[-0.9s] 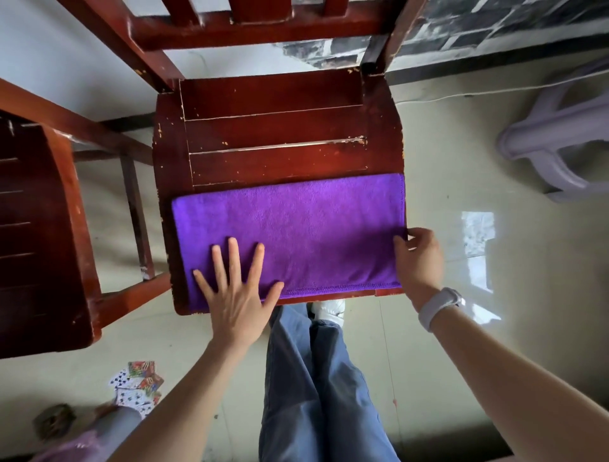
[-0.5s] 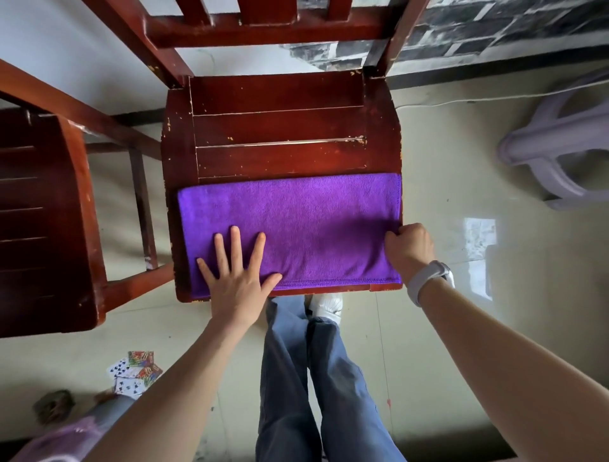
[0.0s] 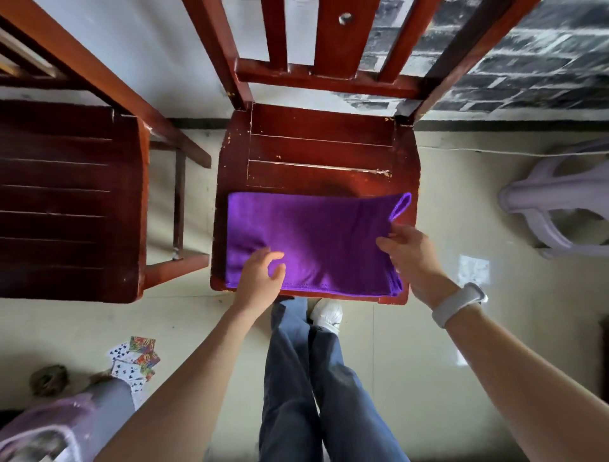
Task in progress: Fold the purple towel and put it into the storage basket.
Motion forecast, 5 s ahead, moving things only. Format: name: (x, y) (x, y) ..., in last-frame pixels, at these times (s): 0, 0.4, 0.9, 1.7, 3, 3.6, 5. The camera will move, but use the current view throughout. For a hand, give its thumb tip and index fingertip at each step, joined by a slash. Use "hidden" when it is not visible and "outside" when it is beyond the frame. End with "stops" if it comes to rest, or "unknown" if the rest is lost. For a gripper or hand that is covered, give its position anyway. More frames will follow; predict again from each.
purple towel: (314, 244) (274, 241) (274, 242) (279, 241) (293, 243) outside outside
left hand: (281, 261)/(281, 250) (239, 251)/(252, 252) (232, 267)/(232, 264) (266, 256)/(251, 226) (255, 224)/(250, 218) outside outside
right hand: (378, 241)/(375, 233) (275, 216)/(269, 209) (255, 193)/(255, 182) (287, 243)/(276, 213) (331, 244)/(333, 235) outside outside

